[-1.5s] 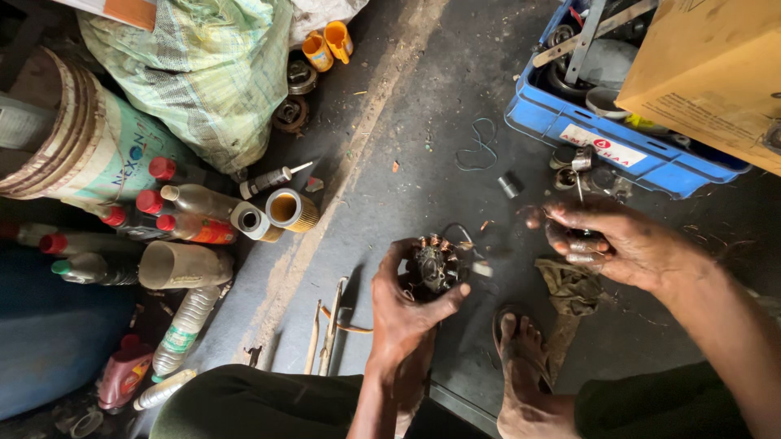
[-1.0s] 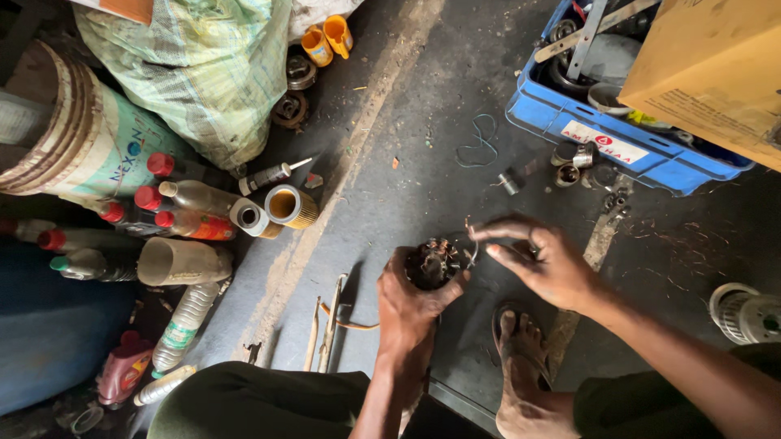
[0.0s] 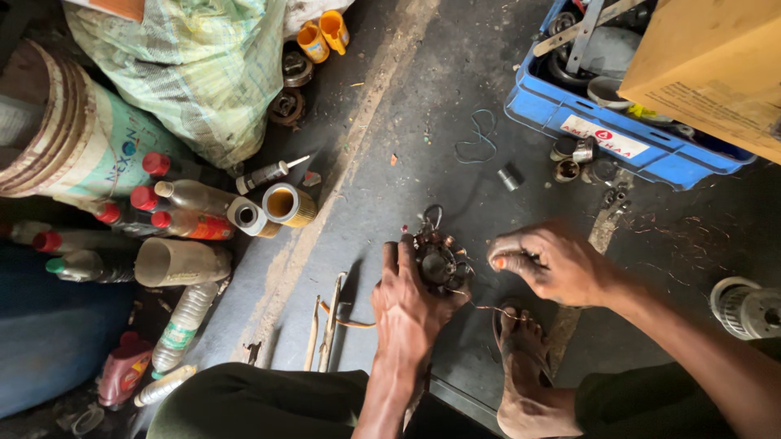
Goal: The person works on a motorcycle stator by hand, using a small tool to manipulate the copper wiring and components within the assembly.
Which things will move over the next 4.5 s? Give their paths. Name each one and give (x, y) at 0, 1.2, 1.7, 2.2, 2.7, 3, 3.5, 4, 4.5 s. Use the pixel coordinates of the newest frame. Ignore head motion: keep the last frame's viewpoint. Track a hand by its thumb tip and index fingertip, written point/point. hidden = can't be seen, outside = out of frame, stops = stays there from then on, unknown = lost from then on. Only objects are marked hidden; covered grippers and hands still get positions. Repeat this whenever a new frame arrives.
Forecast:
motorcycle stator with copper windings: (437, 265) (456, 270) (449, 272) (451, 278) (444, 270) (440, 277) (464, 276) (425, 255) (402, 258)
small green-handled screwdriver: (527, 257) (533, 240) (523, 244) (527, 240) (524, 238) (521, 255) (562, 202) (555, 251) (565, 217)
strand of copper wire: hidden hidden (489, 259) (487, 255) (490, 253) (478, 261) (512, 236) (498, 234) (485, 232)
left hand: (470, 287)/(401, 228) (486, 288)/(427, 238) (488, 293)/(445, 246) (436, 266)/(461, 258) (414, 244)/(451, 257) (442, 249)/(448, 249) (489, 308)/(437, 243) (452, 283)/(393, 235) (442, 262)/(409, 235)
right hand: (502, 264)/(492, 262) (498, 258)/(501, 265) (504, 257)/(499, 248) (496, 246)/(501, 257) (492, 242)/(491, 245) (490, 259)/(492, 266) (527, 222)/(532, 219) (517, 273)/(517, 265) (539, 231)/(539, 224)

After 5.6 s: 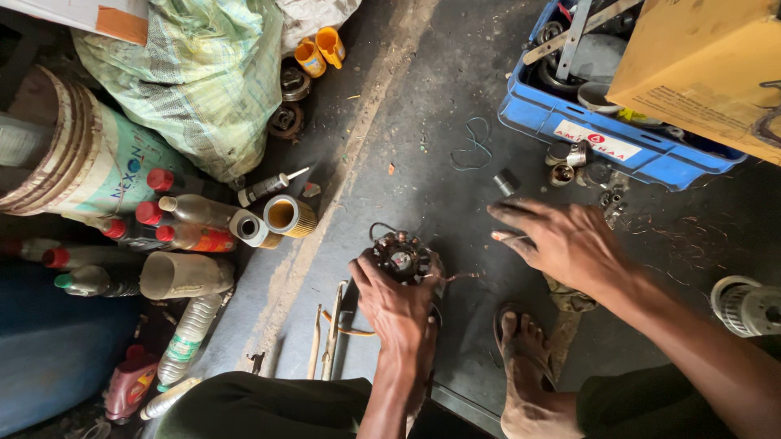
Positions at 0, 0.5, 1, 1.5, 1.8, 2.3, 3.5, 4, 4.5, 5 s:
motorcycle stator with copper windings: (399, 259) (429, 264) (448, 278) (424, 265) (442, 280) (444, 273) (403, 262) (418, 264) (404, 260) (399, 256)
small green-handled screwdriver: hidden (498, 257) (516, 232) (519, 257) (526, 234) (545, 229) (567, 218) (581, 224) (591, 202) (608, 234)
strand of copper wire: (465, 276) hidden hidden hidden hidden (486, 243) hidden (483, 235) (496, 224) (496, 239)
left hand: (438, 260)/(372, 255) (465, 272)/(403, 249) (471, 301)/(425, 246) (454, 287)/(392, 252) (481, 299)/(423, 254) (456, 305)/(414, 249) (447, 271)/(402, 245) (444, 286)/(377, 242) (425, 268)/(402, 240) (420, 253)/(392, 249)
right hand: (506, 245)/(501, 218) (474, 252)/(468, 242) (488, 237)/(484, 235) (494, 271)/(475, 258) (504, 237)/(508, 234) (507, 252)/(502, 247) (532, 231)/(536, 222) (536, 241)/(533, 240) (554, 215)/(552, 203) (560, 249)/(557, 236)

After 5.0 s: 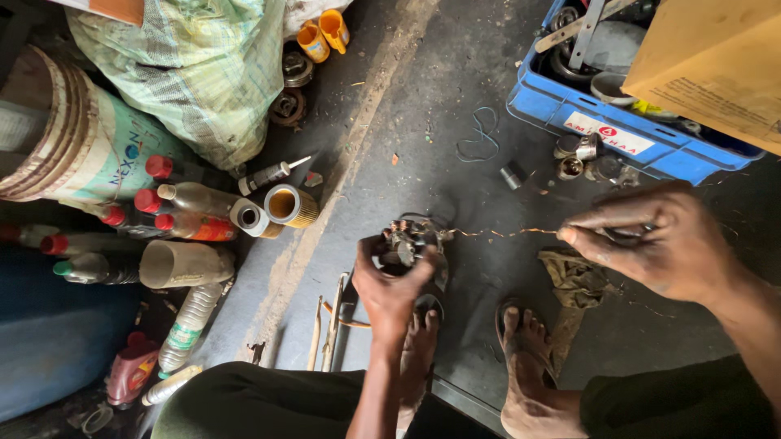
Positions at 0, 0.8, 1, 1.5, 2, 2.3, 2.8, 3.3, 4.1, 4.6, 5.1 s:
motorcycle stator with copper windings: (405, 249) (394, 252) (384, 245) (395, 247) (349, 263) (319, 296) (275, 329) (273, 323) (228, 307) (395, 272) (417, 287)
small green-handled screwdriver: (625, 230) (620, 204) (624, 241) (753, 159) (743, 183) (697, 180) hidden hidden hidden (595, 217) (518, 239)
strand of copper wire: (506, 233) (514, 216) (512, 249) (593, 225) (659, 206) (640, 193) hidden hidden hidden hidden hidden
left hand: (426, 246)/(398, 241) (414, 246)/(389, 236) (411, 247)/(372, 247) (429, 248)/(390, 232) (358, 245)/(338, 248) (332, 275)/(311, 280) (283, 299)/(273, 305) (280, 299)/(279, 309) (247, 287)/(225, 281) (339, 268)/(400, 247) (350, 277)/(433, 267)
right hand: (574, 245)/(570, 232) (584, 214)/(586, 207) (579, 255)/(573, 239) (693, 141)/(706, 141) (724, 194)/(709, 189) (675, 183)/(672, 177) (616, 169)/(620, 155) (570, 187)/(570, 167) (499, 290)/(486, 252) (545, 220)/(534, 222) (482, 255)/(474, 239)

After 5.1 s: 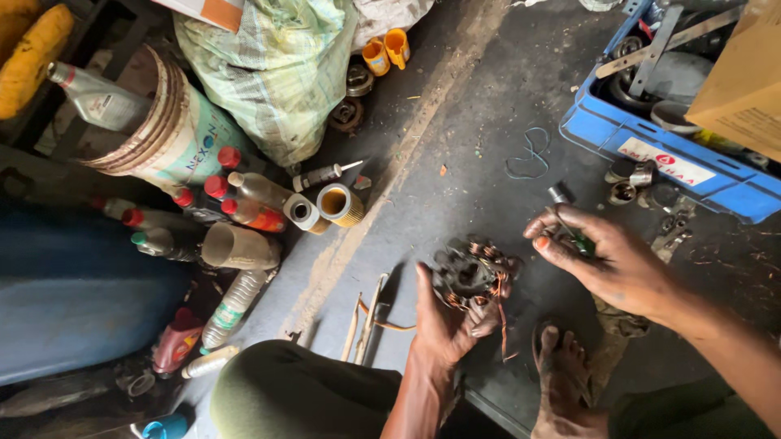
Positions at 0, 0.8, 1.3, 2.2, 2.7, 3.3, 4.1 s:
motorcycle stator with copper windings: (471, 274) (483, 271) (490, 272) (501, 280) (504, 281) (513, 291) (511, 292)
small green-handled screwdriver: (576, 237) (572, 254) (530, 316) (541, 263) (543, 265) (554, 260) (577, 253)
left hand: (408, 259)/(487, 257) (517, 297)/(466, 233) (506, 301)/(458, 238) (532, 302)/(477, 237) (538, 306)/(478, 239) (539, 316)/(497, 247) (533, 321)/(499, 245)
right hand: (539, 249)/(530, 235) (535, 271)/(530, 266) (506, 313)/(515, 311) (571, 284)/(548, 252) (568, 282)/(549, 254) (575, 281)/(543, 241) (546, 271)/(540, 256)

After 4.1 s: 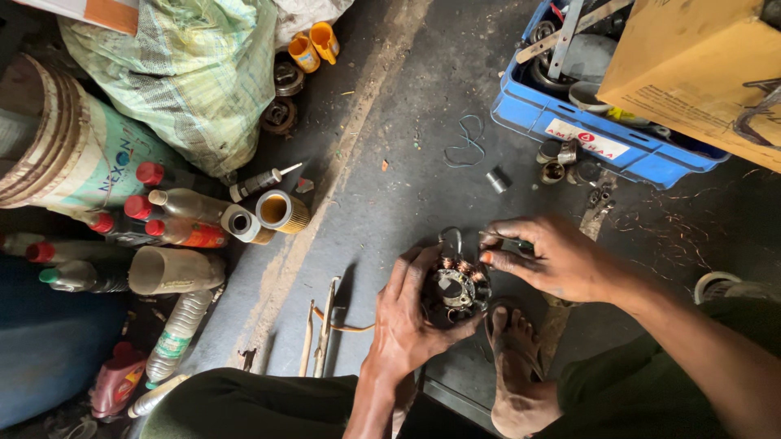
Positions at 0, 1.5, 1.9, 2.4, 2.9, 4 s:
motorcycle stator with copper windings: (453, 290) (456, 291) (439, 277) (447, 287) (413, 276) (404, 262)
small green-handled screwdriver: (512, 243) (514, 235) (531, 258) (542, 211) (543, 228) (587, 204)
strand of copper wire: hidden hidden (482, 268) (499, 246) hidden (506, 221)
left hand: (477, 316)/(436, 244) (472, 320)/(444, 252) (463, 305)/(423, 237) (466, 326)/(431, 243) (446, 300)/(408, 241) (433, 299)/(380, 231)
right hand: (486, 264)/(479, 250) (492, 255)/(493, 252) (507, 278)/(508, 281) (541, 216)/(529, 208) (546, 239)/(529, 223) (581, 209)/(561, 196)

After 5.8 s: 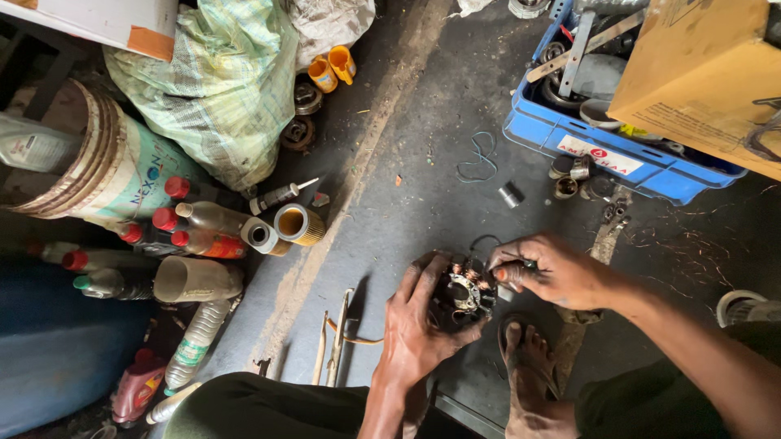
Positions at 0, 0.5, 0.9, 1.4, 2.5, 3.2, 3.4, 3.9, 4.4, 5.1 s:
motorcycle stator with copper windings: (461, 295) (469, 299) (454, 284) (452, 292) (417, 293) (423, 286) (402, 269) (411, 270) (430, 269) (396, 266)
small green-handled screwdriver: (522, 265) (532, 244) (551, 267) (556, 231) (580, 217) (623, 192) (618, 197) (552, 213) (531, 220) (576, 207)
strand of copper wire: hidden hidden hidden hidden hidden (488, 245) (512, 220) (493, 230) (474, 242) hidden
left hand: (483, 323)/(445, 253) (489, 333)/(454, 254) (473, 321)/(436, 244) (473, 329)/(443, 253) (439, 318)/(411, 251) (442, 328)/(418, 255) (434, 288)/(386, 234) (442, 293)/(381, 238) (453, 285)/(403, 245) (428, 272)/(367, 248)
right hand: (494, 277)/(506, 281) (515, 255)/(503, 254) (517, 278)/(508, 275) (533, 227)/(519, 229) (570, 220)/(555, 215) (604, 180)/(592, 179) (608, 194)/(592, 187) (543, 216)/(530, 209) (499, 229)/(492, 198) (548, 214)/(544, 189)

